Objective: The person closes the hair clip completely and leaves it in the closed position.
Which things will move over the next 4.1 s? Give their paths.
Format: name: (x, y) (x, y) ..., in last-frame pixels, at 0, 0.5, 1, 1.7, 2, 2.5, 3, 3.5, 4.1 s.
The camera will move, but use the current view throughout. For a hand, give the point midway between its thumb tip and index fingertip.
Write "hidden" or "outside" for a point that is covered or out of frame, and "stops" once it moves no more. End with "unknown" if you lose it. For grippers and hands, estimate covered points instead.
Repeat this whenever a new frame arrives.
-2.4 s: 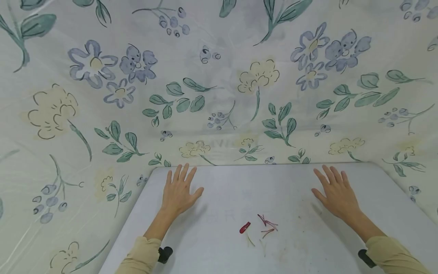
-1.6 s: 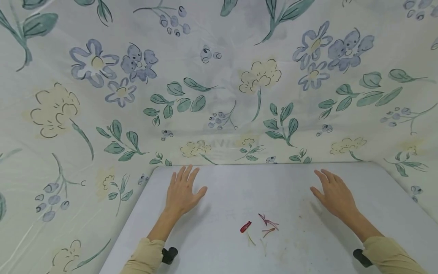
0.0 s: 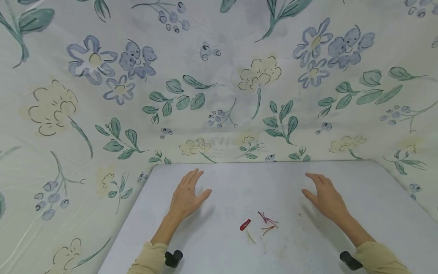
left hand: (196, 180) (198, 181) (203, 183) (206, 185) (208, 186) (212, 188) (216, 190) (223, 193) (231, 197)
right hand: (293, 182) (292, 183) (286, 186) (280, 191) (277, 192) (272, 194) (268, 197) (265, 200) (263, 204)

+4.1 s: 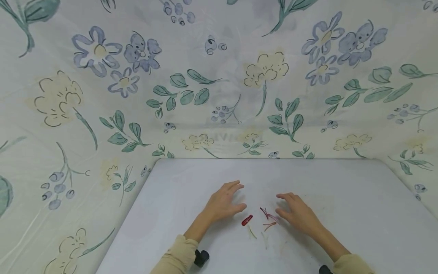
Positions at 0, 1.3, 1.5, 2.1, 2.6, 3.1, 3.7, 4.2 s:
left hand: (233, 194) (247, 203) (248, 204) (249, 208) (248, 211) (247, 211) (248, 208) (244, 207)
right hand: (265, 201) (257, 210) (256, 211) (255, 214) (256, 216) (256, 215) (256, 213) (254, 212)

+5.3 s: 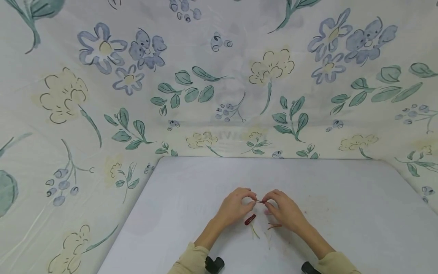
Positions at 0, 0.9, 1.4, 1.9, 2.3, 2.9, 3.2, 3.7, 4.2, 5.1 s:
red snap hair clip: (259, 202) (255, 194) stops
right hand: (252, 203) (248, 195) stops

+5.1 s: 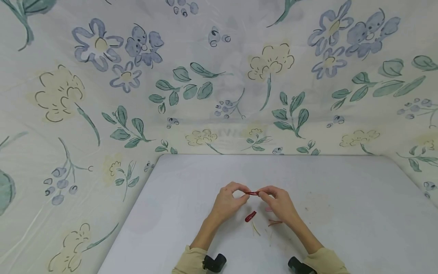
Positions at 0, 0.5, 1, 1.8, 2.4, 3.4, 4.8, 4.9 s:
red snap hair clip: (253, 193) (252, 192) (251, 186) (251, 179) (250, 180) (249, 184) (249, 188) (249, 188)
left hand: (238, 193) (237, 191) (236, 186) (235, 181) (234, 181) (233, 184) stops
right hand: (247, 192) (246, 191) (245, 185) (243, 180) (243, 182) (243, 185) stops

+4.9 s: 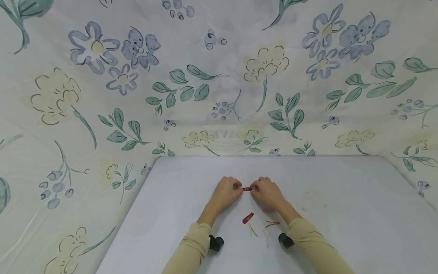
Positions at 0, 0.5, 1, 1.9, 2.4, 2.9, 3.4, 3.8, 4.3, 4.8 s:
pink hair clip: (268, 211) (268, 211) (268, 211) (268, 211) (268, 211) (268, 211) (267, 211) (267, 211) (265, 206) (261, 200)
left hand: (230, 187) (234, 189) (244, 194) (253, 204) (253, 207) (253, 210) (252, 210) (252, 209) (250, 205) (246, 199)
right hand: (240, 189) (244, 189) (254, 193) (260, 206) (260, 210) (261, 212) (260, 210) (259, 209) (257, 207) (252, 201)

